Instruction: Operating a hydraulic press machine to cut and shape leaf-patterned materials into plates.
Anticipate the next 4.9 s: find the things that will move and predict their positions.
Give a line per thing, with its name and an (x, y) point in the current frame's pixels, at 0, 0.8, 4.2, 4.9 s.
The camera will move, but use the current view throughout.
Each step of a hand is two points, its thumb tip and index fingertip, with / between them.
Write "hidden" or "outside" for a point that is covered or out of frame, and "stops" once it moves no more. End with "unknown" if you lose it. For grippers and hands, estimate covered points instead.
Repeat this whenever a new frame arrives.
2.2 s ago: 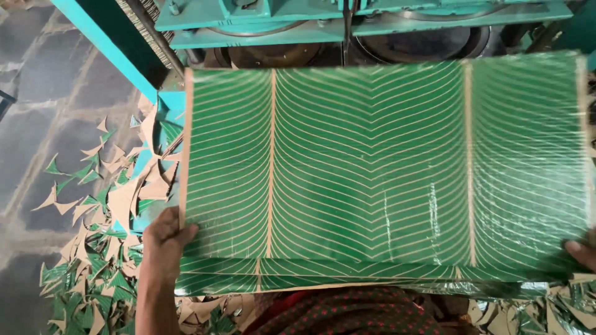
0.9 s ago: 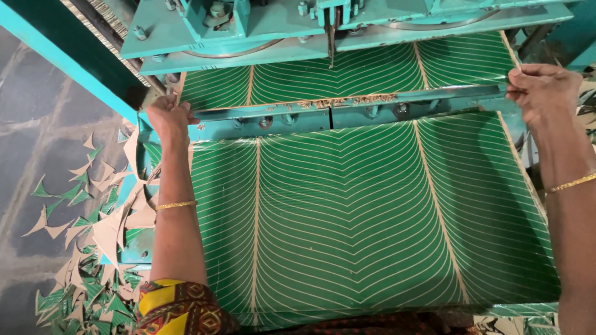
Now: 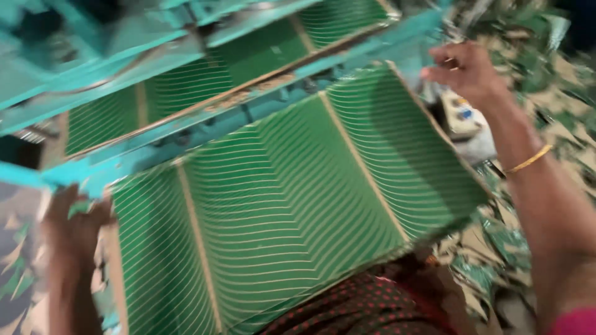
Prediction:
green leaf-patterned sheet: (289, 207) (289, 207) (274, 201) (281, 142)
left hand: (105, 203)/(79, 187) (185, 287)/(151, 267) outside/(47, 315) (84, 302)/(37, 299)
right hand: (425, 75)/(433, 62) (437, 133)/(453, 122) unknown

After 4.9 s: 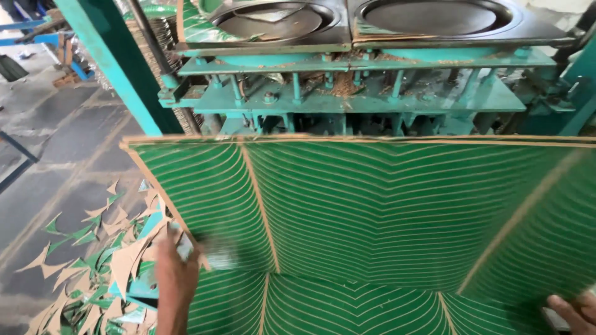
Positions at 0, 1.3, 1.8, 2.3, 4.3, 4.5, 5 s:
green leaf-patterned sheet: (377, 214) hidden hidden (364, 217) (359, 26) (352, 27) (333, 30)
green paper offcut: (197, 26) (190, 9) hidden hidden hidden hidden hidden
left hand: (198, 245)/(180, 225) (212, 48)/(219, 32) (132, 82)/(124, 68) (177, 14)/(160, 1) (173, 28)/(169, 30) (167, 29)/(167, 27) (152, 43)/(153, 38)

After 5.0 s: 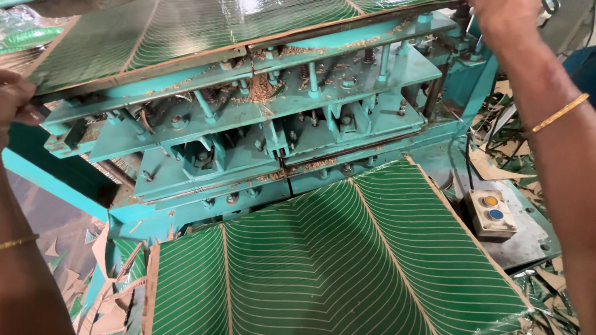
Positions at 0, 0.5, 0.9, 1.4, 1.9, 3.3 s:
left hand: (21, 90)/(20, 82) (93, 116)/(50, 101) (283, 220)/(268, 199) (293, 224)/(266, 204) (294, 228)/(267, 211) (318, 190)/(296, 160)

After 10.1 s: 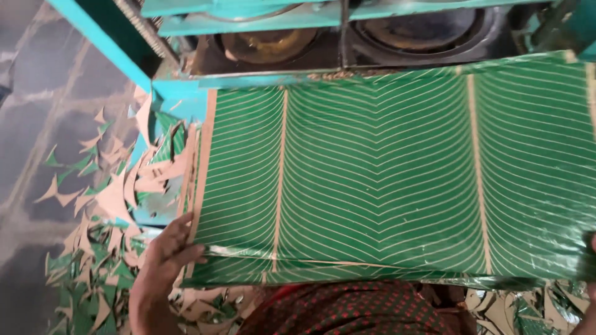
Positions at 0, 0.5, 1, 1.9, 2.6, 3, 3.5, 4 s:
green leaf-patterned sheet: (379, 172) (418, 156) (364, 167) (353, 61) (346, 63) (348, 64) (346, 63) (362, 56)
left hand: (199, 244)/(192, 213) (202, 220)/(201, 214) (190, 237)/(192, 227) (193, 84)/(194, 83) (202, 80)/(197, 78) (198, 71)/(187, 81) (202, 79)/(192, 82) (200, 106)/(183, 93)

